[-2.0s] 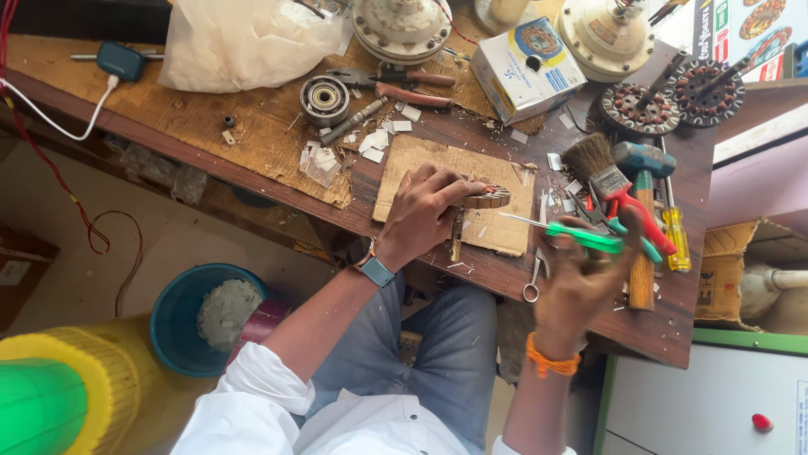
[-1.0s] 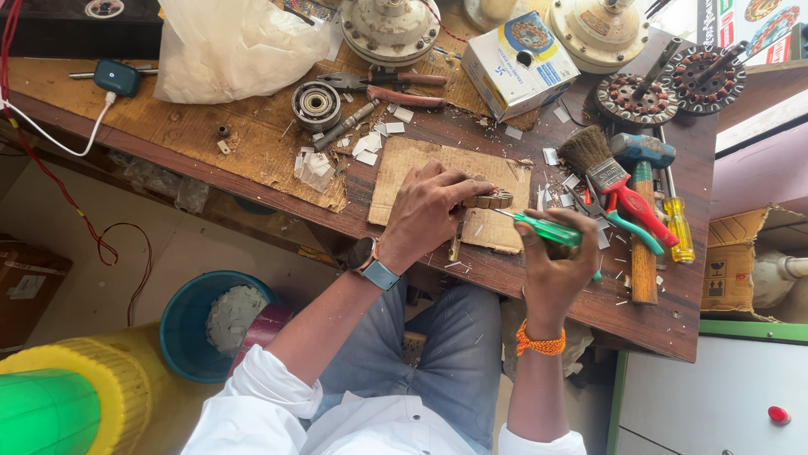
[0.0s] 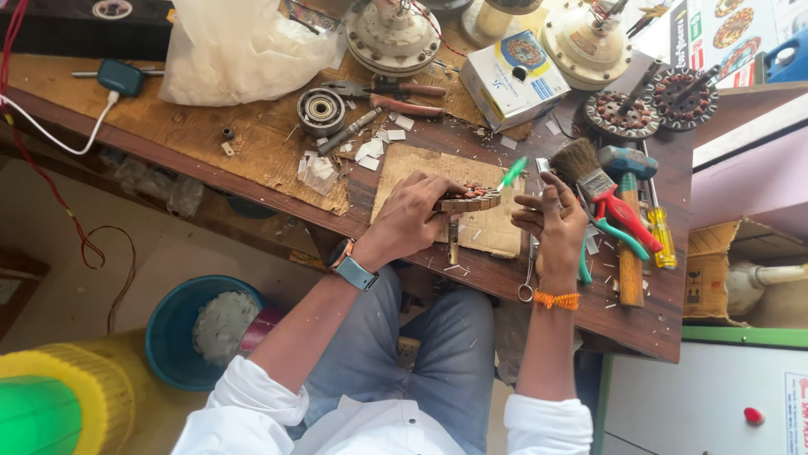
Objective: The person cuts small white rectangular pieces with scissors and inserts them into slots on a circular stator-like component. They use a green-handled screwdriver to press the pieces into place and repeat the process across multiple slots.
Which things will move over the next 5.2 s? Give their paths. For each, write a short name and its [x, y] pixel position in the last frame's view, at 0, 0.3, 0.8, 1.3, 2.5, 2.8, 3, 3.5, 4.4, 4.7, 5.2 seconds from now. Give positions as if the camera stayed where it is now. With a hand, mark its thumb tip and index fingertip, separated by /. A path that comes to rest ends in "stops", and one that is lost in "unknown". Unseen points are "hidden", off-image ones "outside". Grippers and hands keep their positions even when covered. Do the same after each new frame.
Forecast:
green-handled screwdriver: [509, 178] [496, 155] stops
steel scissors: [530, 259] [530, 259] [530, 259] [530, 259] [530, 259] [530, 259] [530, 259] [548, 259] [510, 337] [462, 340] [426, 369]
small white insulation piece: hidden hidden hidden hidden [315, 162] [287, 160] [286, 161] [329, 214] [400, 291] [424, 316] [419, 324]
left hand: [452, 216]/[460, 194] [447, 220]/[460, 193] [444, 213]/[470, 184] [307, 137]/[293, 128] [333, 152]/[334, 138] [323, 131]/[309, 126] [312, 150]/[299, 139] [337, 213]/[319, 201] [418, 309]/[425, 302] [412, 314]/[423, 301] [418, 313]/[418, 314]
right hand: [543, 184]/[536, 174] [473, 213]/[474, 180] [468, 214]/[477, 185] [494, 205]/[508, 179] [492, 215]/[487, 209] [495, 208]/[485, 204] [536, 231]/[533, 230] [534, 297]/[553, 283] [458, 357]/[463, 342] [426, 387]/[421, 364] outside/[393, 403]

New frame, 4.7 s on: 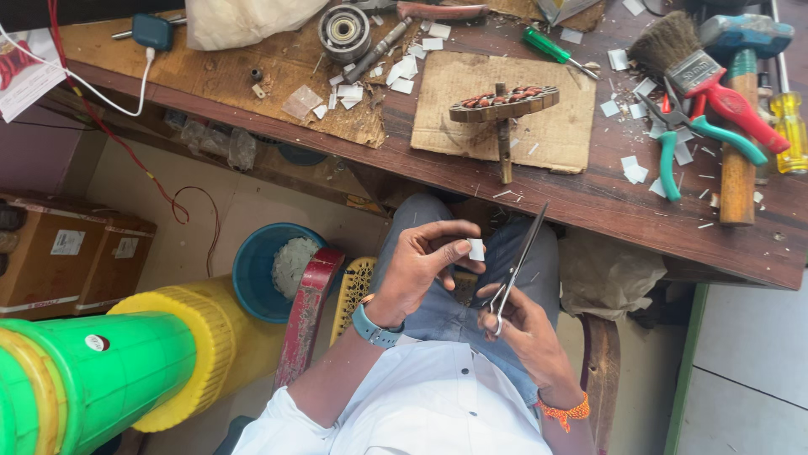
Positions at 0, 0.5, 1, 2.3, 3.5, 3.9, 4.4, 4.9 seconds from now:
steel scissors: [515, 270] [475, 300] [482, 296] [546, 253] [569, 264] [475, 287] [483, 290] [497, 289]
small white insulation piece: [476, 249] [471, 257] [477, 263] [481, 290] [495, 272] [470, 244] [474, 250] [468, 239]
left hand: [463, 247]/[475, 233] [469, 246]/[469, 247] [475, 251]/[477, 254] [481, 294]/[475, 278] [487, 269]/[494, 256] [468, 235]/[470, 232] [471, 239]/[471, 238] [463, 230]/[465, 229]
right hand: [483, 320]/[479, 298] [474, 382]/[452, 334] [483, 380]/[461, 329] [490, 294]/[493, 274] [498, 292]/[504, 275] [475, 358]/[452, 323] [483, 354]/[466, 328] [491, 350]/[486, 338]

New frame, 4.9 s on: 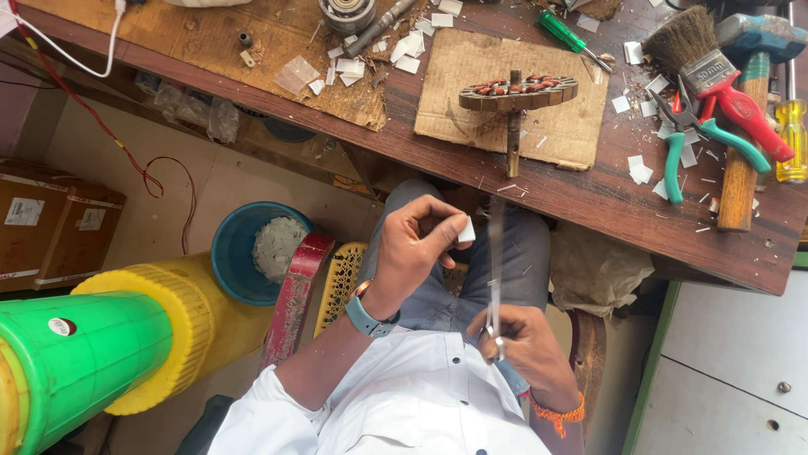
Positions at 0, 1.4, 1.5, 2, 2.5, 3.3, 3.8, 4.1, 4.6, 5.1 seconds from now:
steel scissors: [495, 284] [481, 291] [482, 291] [575, 249] [615, 154] [602, 149] stops
small white insulation piece: [466, 231] [478, 244] [477, 244] [459, 227] [459, 245] [484, 265] [483, 267] [489, 269] [503, 261] [526, 259]
left hand: [461, 222]/[463, 220] [473, 236]/[474, 239] [473, 235]/[474, 240] [448, 217]/[457, 221] [448, 243]/[451, 243] [477, 259]/[480, 260] [475, 271]/[475, 263] [487, 277]/[482, 272] [497, 268]/[495, 261] [518, 266]/[517, 252]
right hand: [480, 342]/[475, 329] [467, 356]/[459, 329] [470, 357]/[462, 330] [546, 294]/[541, 266] [624, 190]/[636, 176] [489, 269]/[491, 263] [488, 273]/[493, 268] [498, 281]/[503, 273] [507, 258]/[511, 252] [534, 249]/[545, 242]

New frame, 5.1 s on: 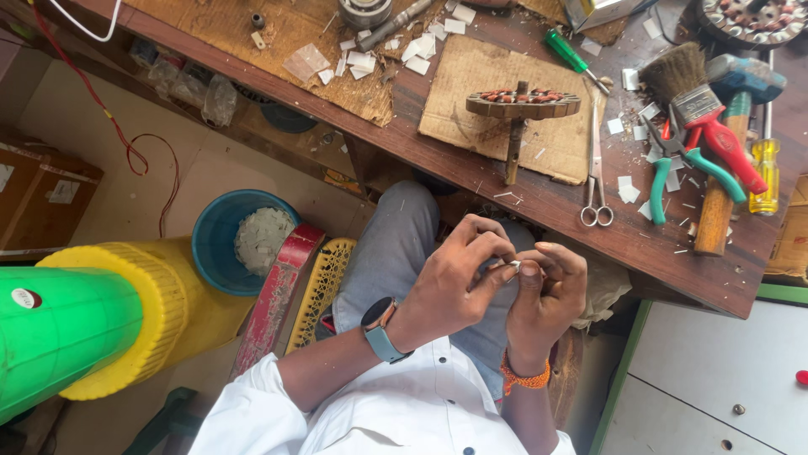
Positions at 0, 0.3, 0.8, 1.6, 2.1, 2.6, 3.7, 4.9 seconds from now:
copper-wound stator on shaft: [523, 105] [523, 105] [523, 105] [523, 105] [523, 105] [523, 105] [531, 129] [528, 118]
small white insulation piece: [515, 265] [492, 255] [482, 273] [489, 280] [481, 294] [488, 295] [583, 202] [548, 127]
left hand: [508, 272]/[508, 258] [485, 263]/[486, 253] [478, 277]/[475, 274] [481, 294]/[496, 269] [482, 295]/[483, 288] [488, 298]/[483, 293] [519, 143]/[532, 106] [535, 127]/[554, 97]
right hand: [523, 256]/[534, 251] [492, 259]/[503, 252] [481, 280]/[493, 272] [499, 282]/[496, 279] [491, 293]/[488, 295] [493, 296]/[485, 293] [584, 198]/[595, 196] [553, 133]/[562, 121]

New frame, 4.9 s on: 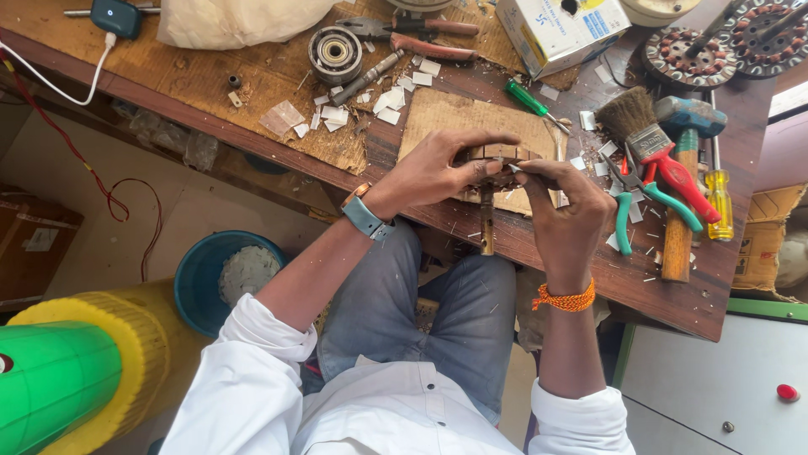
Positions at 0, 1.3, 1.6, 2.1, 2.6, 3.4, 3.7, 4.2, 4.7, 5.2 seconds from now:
copper-wound stator on shaft: [495, 162] [510, 176] [510, 168] [497, 174] [517, 181] [532, 159] [518, 172] [504, 192] [497, 203] [484, 219]
small white insulation piece: [515, 168] [516, 184] [523, 181] [503, 184] [522, 190] hidden hidden hidden hidden hidden
left hand: [502, 169]/[518, 140] [504, 191]/[503, 174] [510, 184]/[506, 169] [493, 192]/[498, 164] [509, 197]/[515, 173] [522, 180]/[522, 161] [511, 197]/[525, 157] [505, 214]/[498, 175] [497, 217]/[485, 188] [491, 245]/[482, 215]
right hand: [520, 173]/[527, 162] [538, 196]/[527, 184] [532, 178]/[536, 173] [518, 187]/[517, 176] [537, 209]/[527, 191] [538, 177]/[535, 171] [517, 187]/[553, 158] [506, 207]/[528, 165] [499, 215]/[515, 185] [502, 245]/[511, 208]

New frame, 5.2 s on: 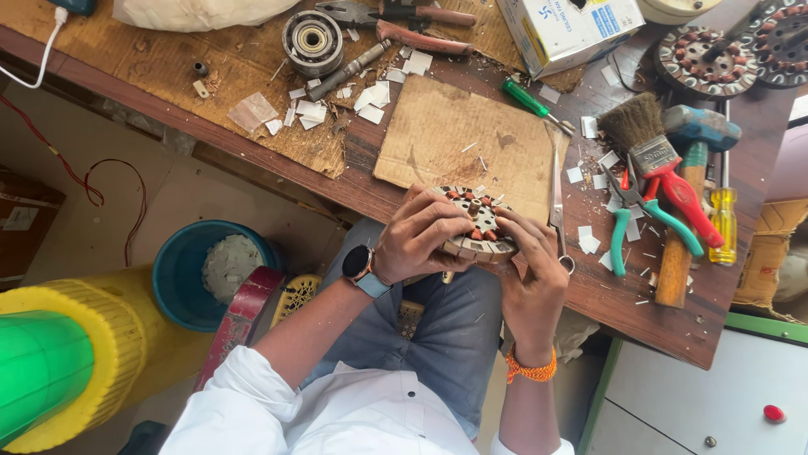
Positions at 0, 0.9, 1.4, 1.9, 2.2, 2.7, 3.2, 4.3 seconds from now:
copper-wound stator on shaft: [473, 225] [491, 196] [510, 166] [491, 153] stops
steel scissors: [557, 209] [557, 209] [557, 209] [557, 209] [557, 209] [541, 240] [541, 299] [427, 368]
small white insulation piece: hidden hidden hidden [322, 107] [322, 114] [319, 115] [346, 222] [435, 296]
left hand: [478, 255]/[468, 225] [472, 209]/[494, 177] [501, 201]/[521, 148] [340, 102]/[305, 91] [335, 83]/[312, 79] [320, 123]/[309, 87] [339, 219]/[342, 204] [434, 284]/[435, 283]
right hand: [489, 256]/[501, 219] [511, 207]/[521, 180] [634, 250]/[629, 242] [602, 249]/[595, 240] [606, 246]/[596, 242] [560, 249]/[577, 241] [554, 312]/[589, 280] [436, 413]/[412, 359]

